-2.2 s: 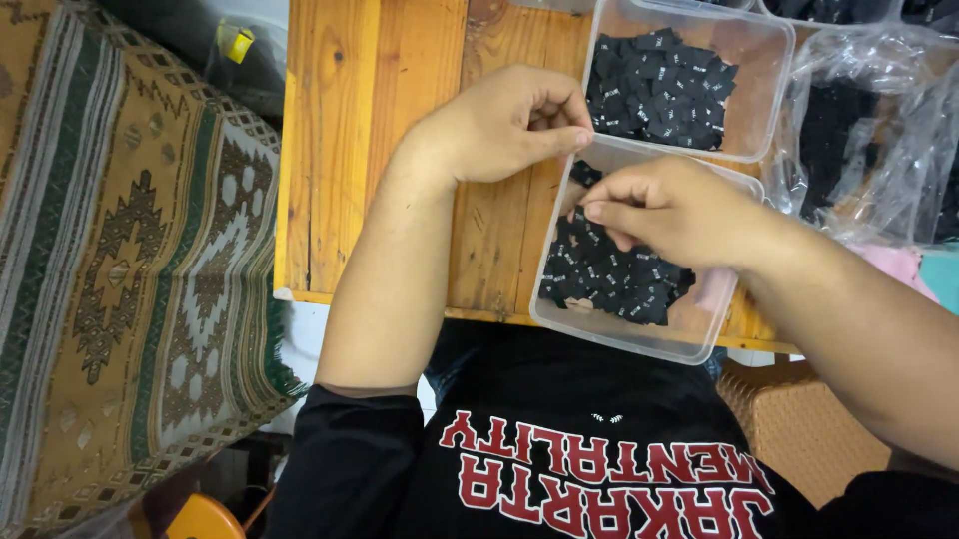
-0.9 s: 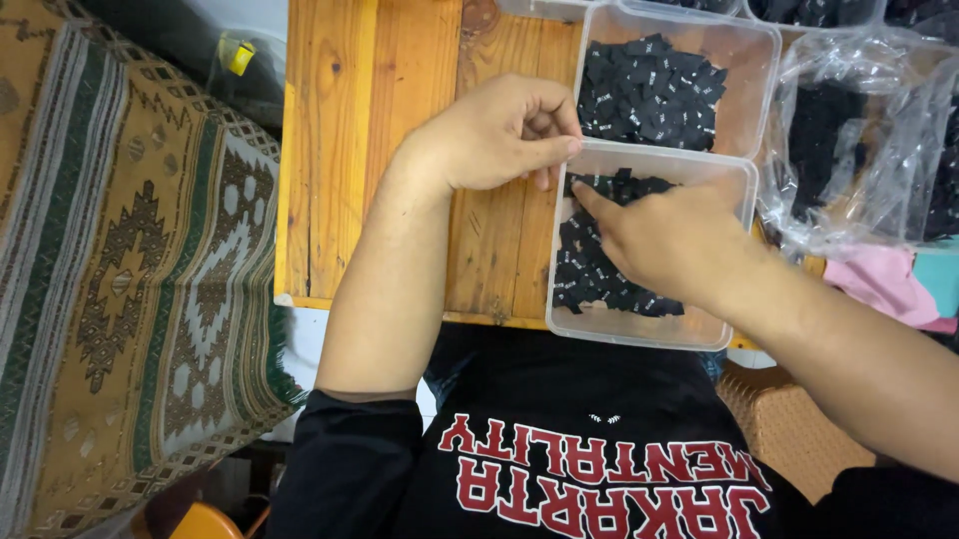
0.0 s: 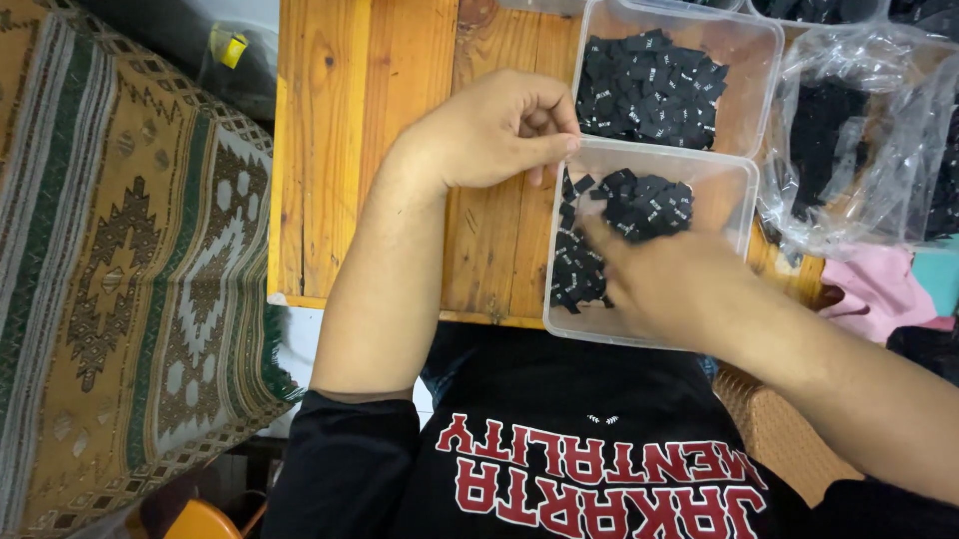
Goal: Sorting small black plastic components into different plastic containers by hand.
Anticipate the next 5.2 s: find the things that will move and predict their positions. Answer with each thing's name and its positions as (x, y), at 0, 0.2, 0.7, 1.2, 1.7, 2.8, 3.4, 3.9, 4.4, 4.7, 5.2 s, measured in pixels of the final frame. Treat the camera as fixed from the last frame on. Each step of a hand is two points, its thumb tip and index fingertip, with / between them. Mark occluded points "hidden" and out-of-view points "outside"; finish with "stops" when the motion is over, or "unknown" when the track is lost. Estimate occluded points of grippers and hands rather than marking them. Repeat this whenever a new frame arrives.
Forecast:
small black label: hidden hidden hidden hidden hidden hidden (612, 203) (666, 136) hidden hidden hidden
right hand: (614, 271)/(593, 206) (622, 254)/(626, 184) (612, 289)/(590, 235) (618, 275)/(607, 209) (620, 269)/(615, 203) (618, 208)/(610, 194) (619, 209)/(609, 204) (678, 137)/(670, 141) (639, 214)/(619, 208) (633, 210)/(625, 214) (635, 213)/(636, 207)

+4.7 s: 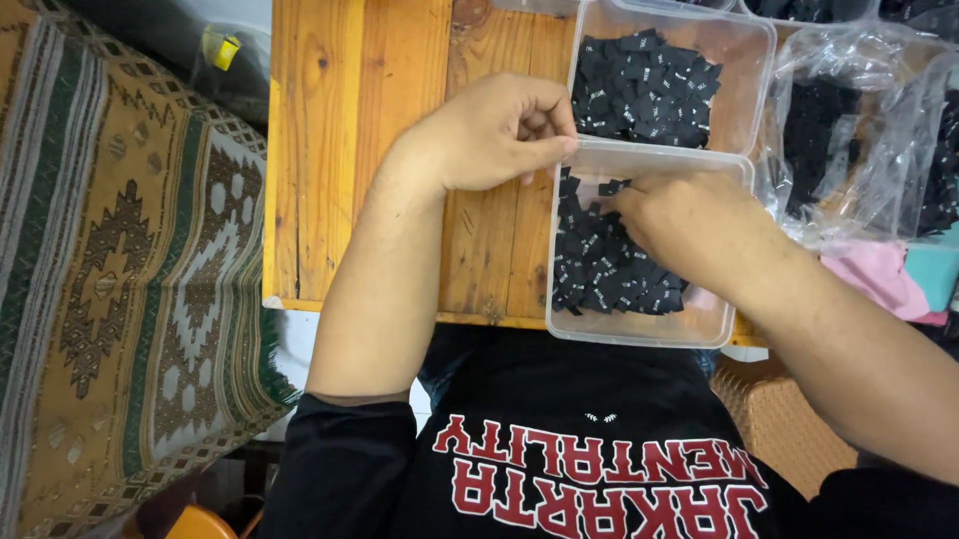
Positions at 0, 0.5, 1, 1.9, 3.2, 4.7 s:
small black label: hidden (618, 206) (627, 226) (690, 91) hidden hidden
right hand: (628, 209)/(620, 213) (630, 212)/(631, 207) (633, 237)/(626, 223) (698, 98)/(695, 84) (594, 278)/(630, 211) (593, 280)/(603, 211)

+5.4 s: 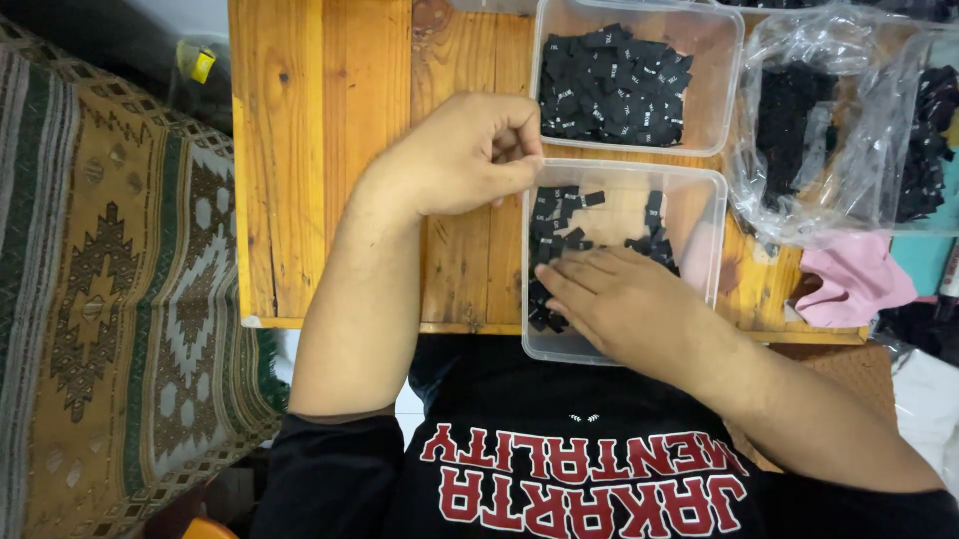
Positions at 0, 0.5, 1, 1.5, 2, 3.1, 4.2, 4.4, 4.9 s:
left hand: (541, 169)/(533, 173) (540, 173)/(531, 176) (535, 177)/(532, 177) (609, 269)/(640, 256) (617, 262)/(638, 238) (605, 255)/(638, 230) (603, 266)/(634, 249) (610, 266)/(643, 248) (633, 211)/(624, 214)
right hand: (553, 304)/(542, 269) (547, 304)/(542, 251) (697, 228)/(678, 208) (732, 263)/(741, 239) (731, 295)/(700, 260) (727, 287)/(691, 265) (738, 290)/(691, 266) (742, 290)/(693, 265) (723, 301)/(693, 265)

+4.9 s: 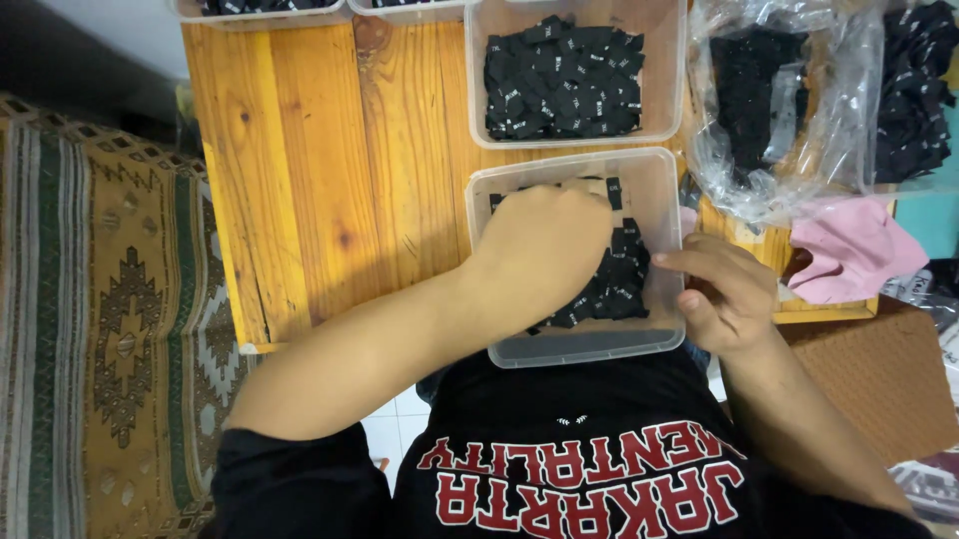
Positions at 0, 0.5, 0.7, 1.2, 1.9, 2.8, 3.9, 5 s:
small black label: hidden hidden hidden hidden hidden (619, 220) (611, 44) hidden
left hand: (584, 211)/(578, 213) (585, 202)/(572, 219) (601, 211)/(584, 222) (578, 227)/(576, 226) (595, 214)/(590, 227) (612, 218)/(634, 210) (557, 58)/(582, 66) (584, 244)/(587, 247)
right hand: (684, 295)/(656, 258) (685, 292)/(651, 259) (684, 293)/(649, 260) (687, 294)/(650, 260) (661, 301)/(648, 262) (663, 306)/(657, 258) (708, 301)/(674, 245) (661, 300)/(651, 249)

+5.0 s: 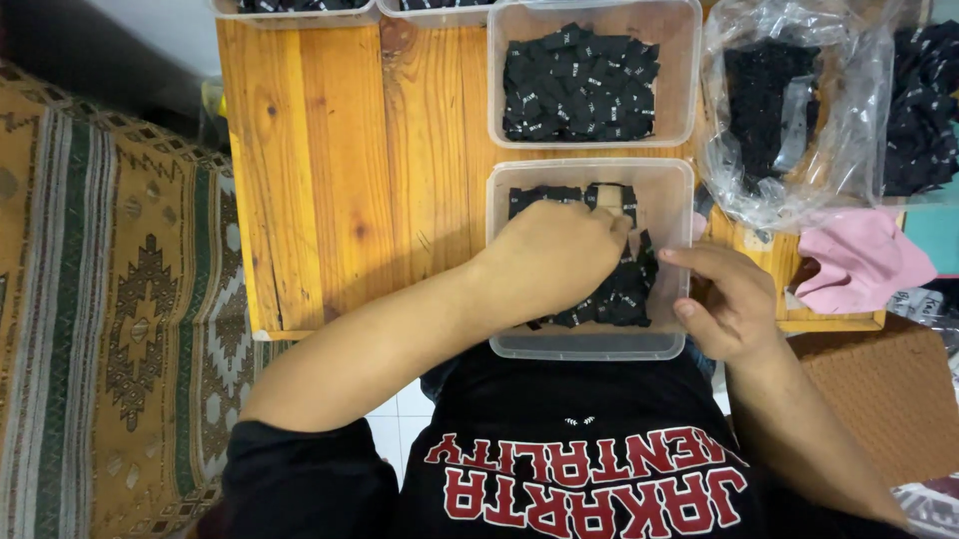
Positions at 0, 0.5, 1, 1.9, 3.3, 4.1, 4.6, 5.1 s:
left hand: (597, 243)/(600, 247) (592, 242)/(593, 244) (595, 223)/(597, 229) (626, 237)/(626, 236) (593, 222)/(605, 209) (567, 250)/(573, 262) (585, 259)/(584, 262) (563, 290)/(566, 288)

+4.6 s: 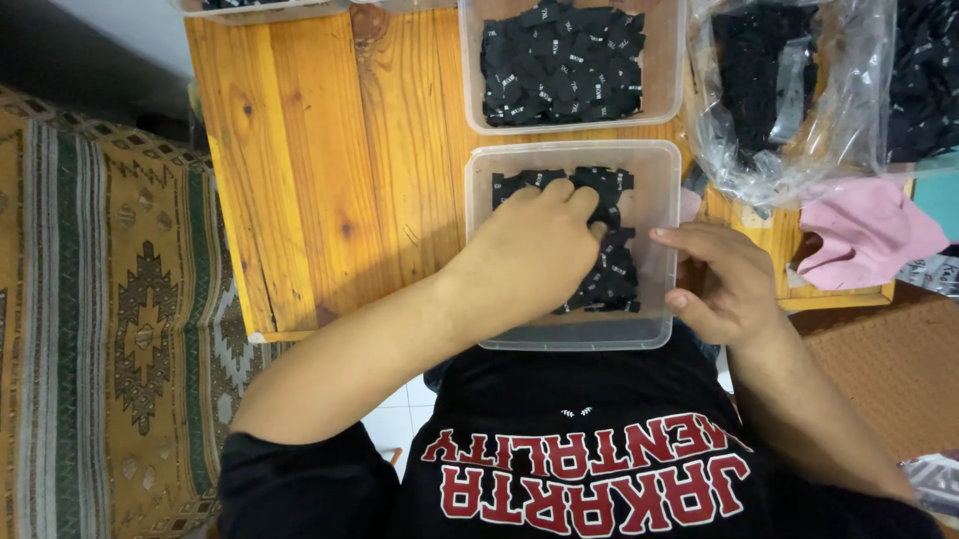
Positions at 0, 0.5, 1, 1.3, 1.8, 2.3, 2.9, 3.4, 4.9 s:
left hand: (572, 246)/(572, 249) (551, 279)/(554, 277) (553, 253)/(584, 219) (551, 265)/(583, 252) (557, 248)/(584, 227) (560, 246)/(557, 247) (560, 271)/(579, 247) (571, 258)/(581, 251) (598, 220)/(594, 229)

